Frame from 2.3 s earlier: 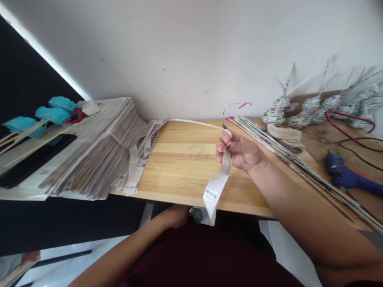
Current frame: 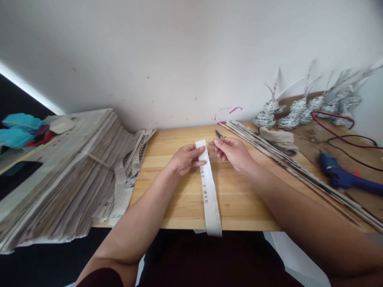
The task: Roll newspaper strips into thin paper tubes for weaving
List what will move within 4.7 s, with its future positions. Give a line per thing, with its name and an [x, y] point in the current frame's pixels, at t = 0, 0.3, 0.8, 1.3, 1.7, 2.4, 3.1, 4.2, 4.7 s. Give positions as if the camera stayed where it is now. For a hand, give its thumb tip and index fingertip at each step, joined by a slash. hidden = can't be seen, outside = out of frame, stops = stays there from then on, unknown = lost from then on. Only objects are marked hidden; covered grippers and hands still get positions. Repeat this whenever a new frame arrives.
left hand: [207, 147]/[207, 148] [211, 153]/[212, 152] [212, 152]/[215, 153] [209, 150]/[210, 153] [210, 151]/[211, 154] [211, 149]/[212, 152] [212, 149]/[212, 153] stops
right hand: [212, 140]/[211, 146] [208, 147]/[209, 152] [209, 147]/[211, 151] [266, 130]/[268, 131] [276, 123]/[274, 131] [245, 118]/[243, 135] [211, 147]/[206, 149] [264, 129]/[267, 124] [275, 138]/[287, 136]

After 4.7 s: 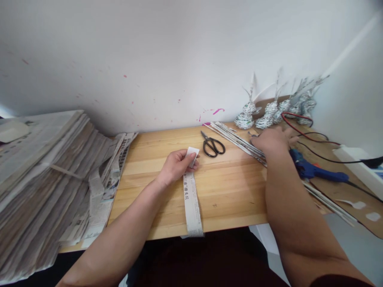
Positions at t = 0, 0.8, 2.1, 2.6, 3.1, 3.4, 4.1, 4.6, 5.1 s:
right hand: [253, 138]/[263, 135] [254, 133]/[253, 131] [207, 143]/[209, 151] [195, 149]/[194, 156] [195, 150]/[191, 151] [195, 149]/[193, 151] [195, 147]/[197, 152] stops

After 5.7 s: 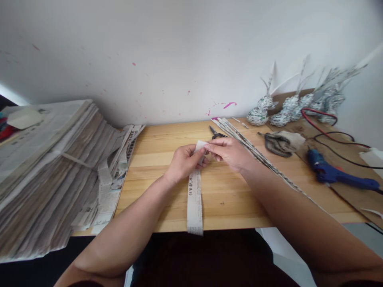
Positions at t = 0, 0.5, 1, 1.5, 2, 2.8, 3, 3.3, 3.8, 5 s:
left hand: [208, 148]/[208, 155] [207, 150]/[208, 155] [209, 151]/[210, 156] [206, 147]/[204, 146] [207, 150]/[206, 142] [207, 152]/[206, 138] [207, 152]/[206, 138] [205, 155]/[205, 137] [206, 149]/[204, 148] [210, 152]/[210, 154]
right hand: [205, 145]/[204, 149] [204, 145]/[204, 148] [202, 144]/[208, 150] [203, 146]/[203, 144] [203, 147]/[204, 153] [202, 145]/[207, 153] [202, 145]/[205, 151] [200, 144]/[205, 150] [209, 136]/[211, 142] [201, 145]/[209, 149]

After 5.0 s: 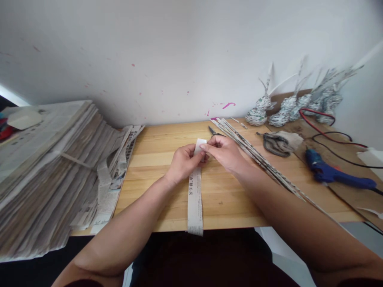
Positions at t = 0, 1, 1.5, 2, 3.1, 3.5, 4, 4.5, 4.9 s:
crumpled beige-grey rag: [282, 143] [268, 142] [277, 143] stops
right hand: [200, 145]/[208, 149] [259, 124]/[268, 123] [202, 148]/[204, 157] [202, 144]/[203, 150] [203, 142]/[205, 152] [202, 145]/[203, 149] [200, 146]/[204, 148] [200, 143]/[206, 149] [205, 140]/[206, 149]

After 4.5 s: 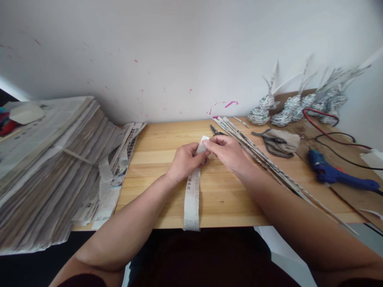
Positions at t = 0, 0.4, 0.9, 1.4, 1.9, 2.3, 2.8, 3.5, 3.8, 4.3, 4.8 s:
crumpled beige-grey rag: [281, 142] [281, 142] [281, 142] [281, 142] [281, 142] [281, 142] [281, 142] [281, 142] [281, 142] [294, 143] [294, 143]
right hand: [202, 141]/[208, 148] [207, 139]/[208, 147] [204, 143]/[208, 150] [202, 143]/[208, 147] [203, 145]/[204, 149] [203, 144]/[205, 147] [205, 142]/[208, 148] [204, 141]/[208, 148] [216, 131]/[218, 142] [255, 128]/[262, 127] [250, 123]/[257, 125]

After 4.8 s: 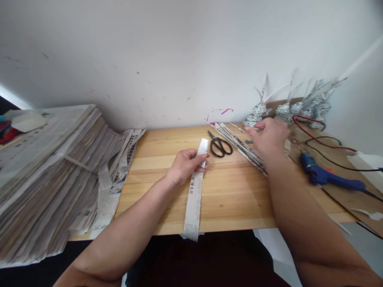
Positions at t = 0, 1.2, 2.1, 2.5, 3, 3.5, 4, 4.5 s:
crumpled beige-grey rag: [286, 147] [272, 147] stops
right hand: [245, 129]/[252, 130] [204, 147]/[209, 157] [203, 147]/[206, 152] [201, 148]/[208, 153] [200, 149]/[209, 153] [202, 149]/[203, 153] [200, 148]/[206, 152] [202, 146]/[206, 152]

